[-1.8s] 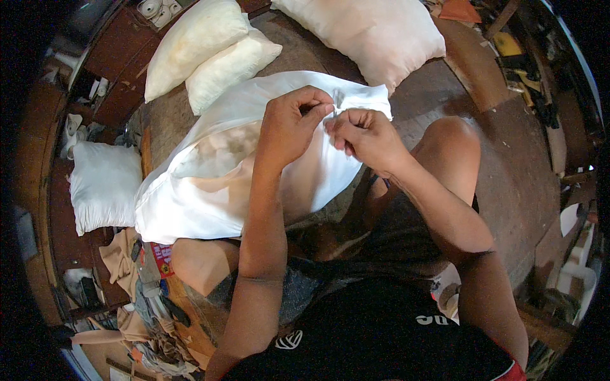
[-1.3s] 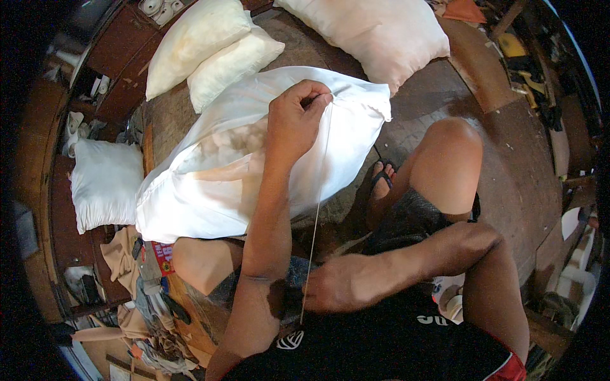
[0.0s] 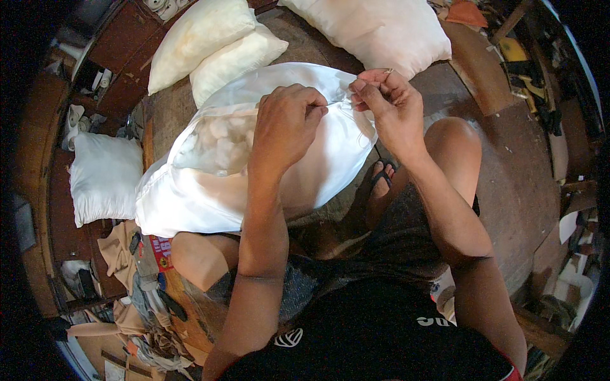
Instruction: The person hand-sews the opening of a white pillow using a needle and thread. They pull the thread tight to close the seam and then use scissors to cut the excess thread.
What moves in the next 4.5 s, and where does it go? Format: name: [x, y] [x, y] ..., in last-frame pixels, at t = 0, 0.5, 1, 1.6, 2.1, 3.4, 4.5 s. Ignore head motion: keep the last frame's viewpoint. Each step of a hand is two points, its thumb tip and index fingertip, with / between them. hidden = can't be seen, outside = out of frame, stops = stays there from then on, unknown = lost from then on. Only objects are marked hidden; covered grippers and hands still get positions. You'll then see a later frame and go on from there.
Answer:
sewing needle with white thread: [349, 94] [339, 95] [339, 96] [337, 99] [333, 104] [332, 94] [273, 237]
left hand: [322, 109]/[320, 108] [322, 107]/[319, 106] [323, 109]/[318, 105] [325, 109]/[319, 102] [323, 106]/[320, 103] [326, 104]/[325, 102] [316, 92]/[312, 92]
right hand: [362, 82]/[356, 79] [355, 86]/[347, 83] [355, 88]/[347, 90] [356, 89]/[347, 96] [348, 99]/[340, 103] [339, 114]/[343, 105] [285, 244]/[281, 232]

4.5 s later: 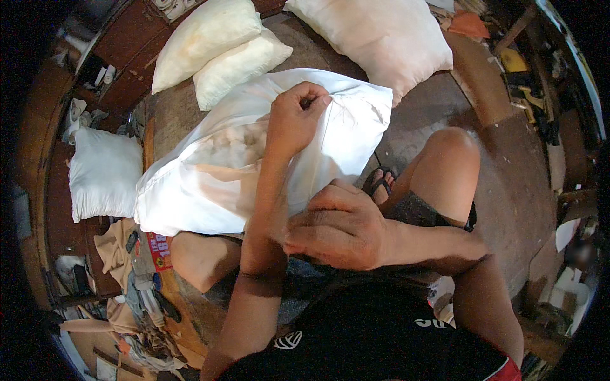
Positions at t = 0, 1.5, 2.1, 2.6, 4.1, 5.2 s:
large white stuffed pillow with open seam: [253, 152] [253, 150] [279, 134] [255, 146] [242, 155] [284, 126]
sewing needle with white thread: [286, 238] hidden hidden hidden [156, 146] [430, 57]
left hand: [327, 99]/[323, 99] [322, 109]/[316, 97] [213, 148]/[213, 134] [209, 164]/[199, 146] [147, 143]/[144, 140] [281, 122]/[282, 107]
right hand: [297, 245]/[294, 233] [405, 63]/[395, 57] [421, 69]/[412, 61] [423, 55]/[418, 48] [291, 122]/[279, 112] [434, 58]/[427, 29]

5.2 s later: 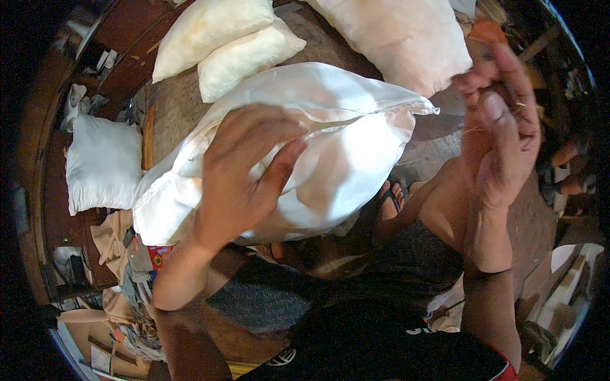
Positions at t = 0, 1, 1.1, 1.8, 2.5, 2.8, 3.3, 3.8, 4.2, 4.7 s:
large white stuffed pillow with open seam: [297, 154] [262, 155] [262, 155] [261, 157] [260, 159] [262, 160] [262, 162] [258, 162] stops
sewing needle with white thread: [486, 95] [368, 102] [368, 102] [359, 110] [354, 116] [354, 119] [353, 121] [354, 121] [359, 133] [347, 140]
left hand: [295, 149]/[297, 132] [339, 130]/[340, 118] [339, 131]/[340, 118] [332, 133]/[335, 127] [335, 133]/[333, 128] [338, 133]/[334, 126] [339, 134]/[336, 127] [338, 136]/[335, 131] [350, 156]/[341, 148] [338, 151]/[333, 146]
right hand: [493, 100]/[486, 58] [389, 90]/[380, 91] [388, 90]/[380, 92] [381, 99]/[372, 103] [377, 104]/[369, 110] [373, 104]/[364, 113] [372, 110]/[361, 115] [369, 113]/[361, 117] [373, 115]/[366, 117] [376, 114]/[370, 121]

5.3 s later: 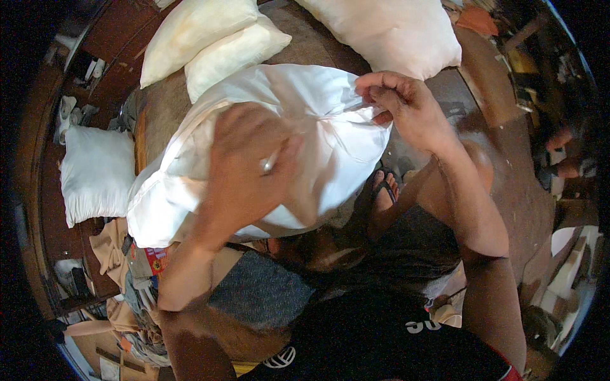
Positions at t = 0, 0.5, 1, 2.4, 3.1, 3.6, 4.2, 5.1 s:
large white stuffed pillow with open seam: [291, 152] [268, 154] [265, 153] [245, 148] [236, 148] [233, 148] [234, 149] [240, 152]
sewing needle with white thread: [286, 148] [244, 154] [43, 186] [438, 52] [350, 85] [360, 84] [358, 87] [336, 99]
left hand: [293, 143]/[292, 136] [225, 155]/[220, 156] [40, 194]/[42, 179] [313, 120]/[312, 109] [284, 107]/[287, 91] [310, 120]/[305, 109] [310, 119]/[306, 115] [312, 118]/[315, 114]
right hand: [373, 94]/[358, 93] [388, 111]/[380, 101] [407, 94]/[408, 91] [462, 49]/[439, 31] [368, 77]/[353, 78] [377, 74]/[362, 73] [375, 78]/[360, 77] [362, 85]/[350, 86]

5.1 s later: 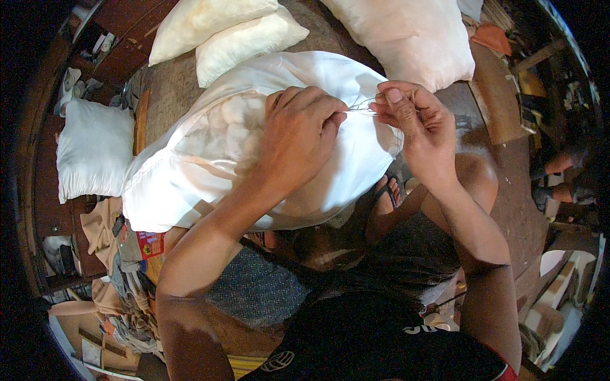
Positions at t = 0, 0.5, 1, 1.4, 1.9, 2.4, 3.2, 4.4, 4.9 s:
large white stuffed pillow with open seam: [255, 143] [254, 143] [255, 143] [254, 143] [253, 146] [252, 144] [262, 146] [284, 151] [302, 139]
sewing needle with white thread: [364, 101] [356, 104] [354, 109] [356, 114] [356, 120] [350, 119] [322, 121] [87, 134] [340, 233]
left hand: [336, 117]/[338, 113] [332, 121]/[335, 113] [337, 120]/[336, 113] [338, 120]/[337, 116] [339, 131]/[339, 126] [344, 127]/[337, 116] [313, 130]/[310, 125] [64, 157]/[67, 138] [317, 230]/[319, 223]
right hand: [393, 92]/[379, 90] [383, 100]/[370, 96] [381, 100]/[366, 102] [380, 98]/[365, 104] [375, 103]/[362, 112] [369, 108]/[357, 113] [409, 124]/[398, 111] [460, 100]/[449, 88] [378, 253]/[365, 192]

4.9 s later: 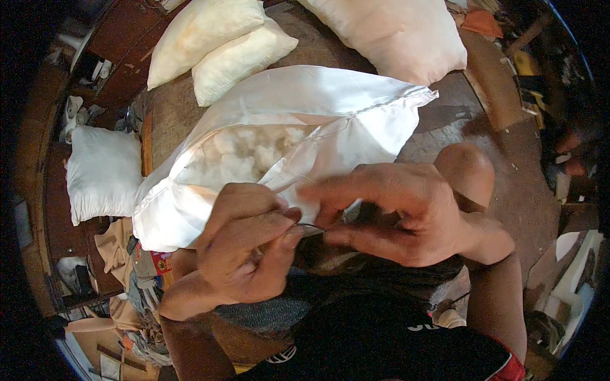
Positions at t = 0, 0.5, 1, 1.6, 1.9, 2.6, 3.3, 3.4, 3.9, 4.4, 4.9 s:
large white stuffed pillow with open seam: [272, 148] [272, 148] [252, 154] [251, 154] [250, 155] [250, 158] stops
sewing needle with white thread: [309, 226] [322, 188] [360, 96] [356, 89] [351, 93] [340, 104] [343, 102] [343, 103] [338, 107] stops
left hand: [289, 224]/[286, 216] [290, 180]/[292, 176] [322, 140]/[318, 135] [323, 128]/[324, 118] [325, 128]/[323, 116] [322, 123]/[322, 116] [320, 129]/[319, 120] stops
right hand: [344, 243]/[320, 185] [342, 212]/[329, 184] [382, 99]/[367, 92] [378, 82]/[367, 80] [376, 83]/[363, 83] [364, 95]/[353, 97] [370, 91]/[360, 93] [369, 91]/[358, 93] [361, 95]/[352, 98] [359, 97]/[348, 102] [358, 94]/[348, 102]

